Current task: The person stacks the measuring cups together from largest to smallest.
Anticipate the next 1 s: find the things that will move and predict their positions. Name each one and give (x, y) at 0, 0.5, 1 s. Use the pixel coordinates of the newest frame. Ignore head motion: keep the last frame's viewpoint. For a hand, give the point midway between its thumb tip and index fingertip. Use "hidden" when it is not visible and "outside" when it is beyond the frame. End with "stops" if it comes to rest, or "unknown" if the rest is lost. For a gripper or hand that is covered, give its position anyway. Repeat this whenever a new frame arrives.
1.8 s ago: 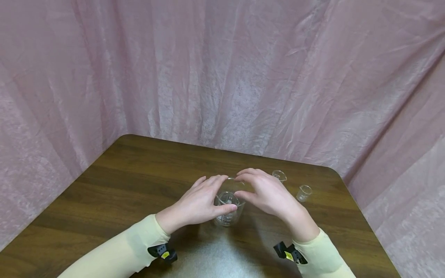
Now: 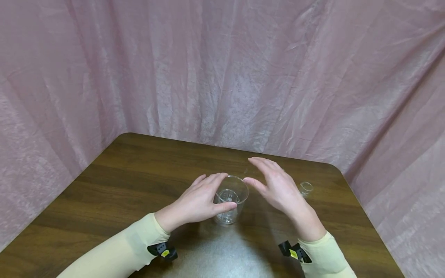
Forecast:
right hand: (244, 169) (254, 164) (260, 163)

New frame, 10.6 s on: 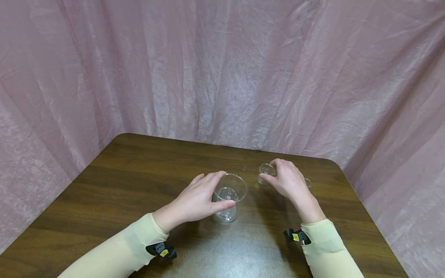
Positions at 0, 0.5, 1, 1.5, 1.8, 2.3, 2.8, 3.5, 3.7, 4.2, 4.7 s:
small clear glass measuring cup: (266, 173) (265, 173) (262, 172) (260, 171) (259, 171) (257, 170) (257, 169) (256, 168) (255, 168) (254, 168) (250, 171)
right hand: (263, 169) (262, 170) (259, 170) (257, 169) (256, 168) (255, 168) (254, 168) (253, 167) (253, 167) (251, 168) (247, 171)

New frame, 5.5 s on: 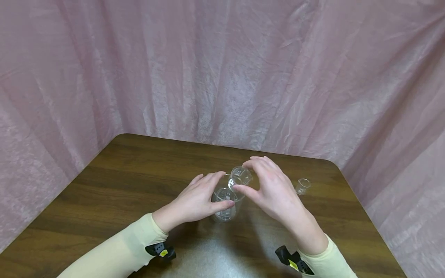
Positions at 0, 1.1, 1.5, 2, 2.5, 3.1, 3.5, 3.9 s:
small clear glass measuring cup: (239, 178) (231, 186) (229, 187) (228, 189) (227, 191) (227, 193) stops
right hand: (236, 177) (226, 185) (225, 186) (224, 185) (223, 187) (223, 191) stops

